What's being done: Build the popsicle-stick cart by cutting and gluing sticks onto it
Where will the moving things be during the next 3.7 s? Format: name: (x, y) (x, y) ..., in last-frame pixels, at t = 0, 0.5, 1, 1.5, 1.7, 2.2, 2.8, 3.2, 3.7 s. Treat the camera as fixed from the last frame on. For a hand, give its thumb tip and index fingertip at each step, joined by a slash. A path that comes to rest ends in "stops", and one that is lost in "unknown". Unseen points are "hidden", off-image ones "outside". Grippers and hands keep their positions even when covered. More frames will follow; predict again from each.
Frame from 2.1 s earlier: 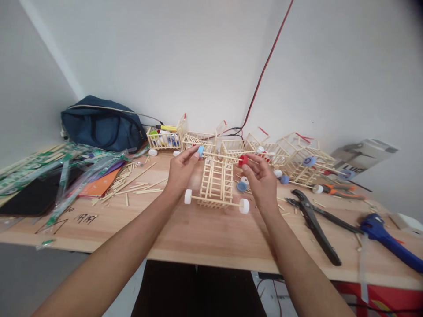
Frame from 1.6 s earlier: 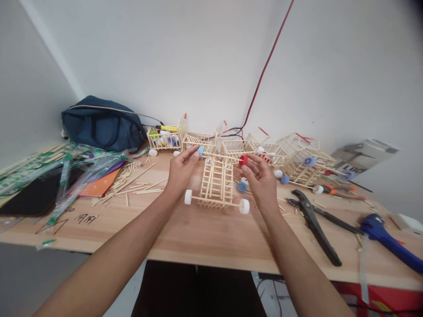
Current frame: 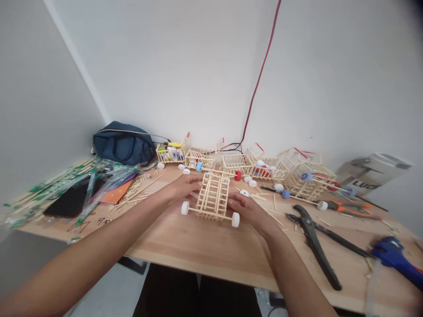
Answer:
wooden stick cart with red, blue and white wheels: (213, 195) (209, 188) (209, 189) (211, 187) (212, 187) (200, 186) (183, 192) (182, 196) (184, 196)
left hand: (210, 187)/(213, 185) (207, 182)/(209, 182) (205, 181)/(209, 180) (193, 182)/(198, 177) (182, 182)/(186, 179) (174, 182)/(177, 181) (161, 183)/(165, 182) (157, 183)/(162, 179) (153, 183)/(158, 179)
right hand: (226, 200)/(220, 198) (226, 195)/(226, 193) (226, 193)/(224, 193) (229, 185)/(230, 187) (228, 181)/(232, 185) (217, 185)/(229, 194) (207, 197)/(208, 201) (211, 199)/(213, 207) (213, 199)/(205, 197)

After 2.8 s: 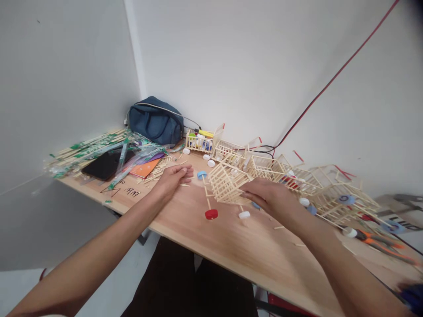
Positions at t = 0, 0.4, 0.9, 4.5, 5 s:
left hand: (190, 168)/(193, 167) (187, 167)/(190, 164) (185, 166)/(188, 163) (171, 216)/(188, 211) (172, 189)/(179, 180)

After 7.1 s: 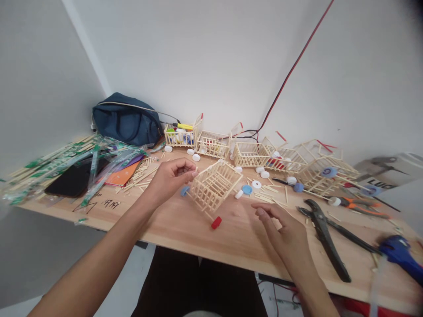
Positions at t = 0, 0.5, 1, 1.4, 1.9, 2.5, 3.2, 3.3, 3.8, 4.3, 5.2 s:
wooden stick cart with red, blue and white wheels: (215, 188) (216, 189) (223, 191) stops
left hand: (199, 173)/(195, 174) (203, 186)/(200, 187) (210, 193)/(210, 192) (188, 171)/(191, 177) (194, 159)/(200, 155) (217, 161)/(217, 163) (164, 184)/(169, 196) (163, 198)/(170, 198) (144, 225)/(153, 219) (140, 229)/(151, 244) (245, 312)/outside
right hand: (259, 210)/(253, 208) (260, 210)/(254, 208) (261, 203)/(254, 202) (267, 197)/(260, 196) (265, 175)/(256, 178) (243, 160)/(236, 159) (291, 207)/(279, 216) (288, 215)/(277, 221) (291, 219)/(278, 226) (302, 220)/(283, 218) (292, 277)/(274, 270)

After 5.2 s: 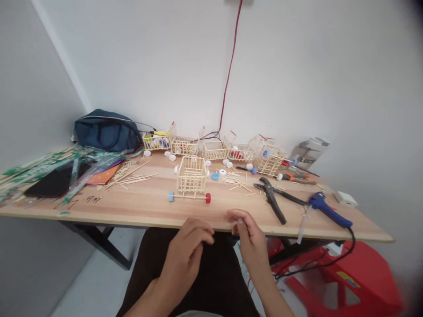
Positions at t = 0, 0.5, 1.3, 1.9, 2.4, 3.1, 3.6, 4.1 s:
short wooden stick: hidden hidden hidden (194, 159) (184, 164) (183, 166) hidden hidden
left hand: (201, 236)/(214, 248) (134, 175)/(137, 170) (134, 179)/(139, 177) (172, 171)/(176, 166) (177, 171)/(182, 167) (179, 169)/(182, 167) (118, 174)/(126, 169) unknown
right hand: (238, 219)/(228, 219) (249, 186)/(245, 185) (242, 181)/(240, 184) (199, 162)/(200, 166) (189, 166)/(192, 169) (189, 168)/(193, 171) (238, 179)/(237, 178) (237, 183)/(234, 183)

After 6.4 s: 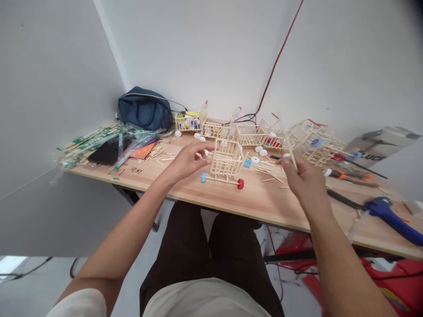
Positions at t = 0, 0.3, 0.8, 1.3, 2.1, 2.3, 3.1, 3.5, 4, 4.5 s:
long wooden stick: (291, 155) (270, 174) (278, 177) (286, 181) stops
short wooden stick: hidden hidden (218, 155) (216, 157) (217, 159) (217, 158) (220, 156) (269, 157) hidden hidden
left hand: (212, 161)/(217, 151) (215, 164)/(221, 154) (215, 162)/(221, 157) (215, 162)/(220, 157) (217, 163)/(218, 156) (217, 163)/(218, 156) (217, 161)/(220, 155) (217, 157)/(217, 157) (212, 152)/(213, 150) (204, 146)/(207, 145)
right hand: (282, 162)/(276, 167) (272, 177)/(275, 178) (225, 158)/(224, 156) (222, 159)/(221, 161) (219, 160)/(220, 160) (220, 160)/(219, 162) (226, 161)/(220, 158) (282, 162)/(274, 158) (278, 179)/(272, 177) (334, 165)/(321, 163)

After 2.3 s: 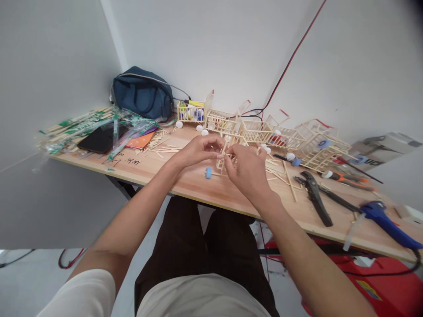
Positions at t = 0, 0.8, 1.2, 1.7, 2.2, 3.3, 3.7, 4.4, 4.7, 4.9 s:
long wooden stick: (290, 180) (290, 180) (290, 180) (290, 180) (290, 180) (259, 155) (247, 145) (243, 144) stops
short wooden stick: (224, 153) (228, 151) (281, 155) hidden hidden hidden hidden hidden hidden hidden
left hand: (226, 159)/(225, 152) (225, 157)/(227, 150) (226, 152)/(225, 152) (220, 146)/(221, 144) (212, 139)/(214, 139) (226, 144)/(229, 139) (228, 145)/(230, 140) (230, 141)/(230, 144) stops
right hand: (227, 156)/(226, 157) (235, 157)/(228, 154) (295, 161)/(285, 157) (284, 179)/(277, 176) (344, 168)/(329, 164) (294, 157)/(290, 160) (274, 149)/(272, 152) (267, 148)/(261, 150) stops

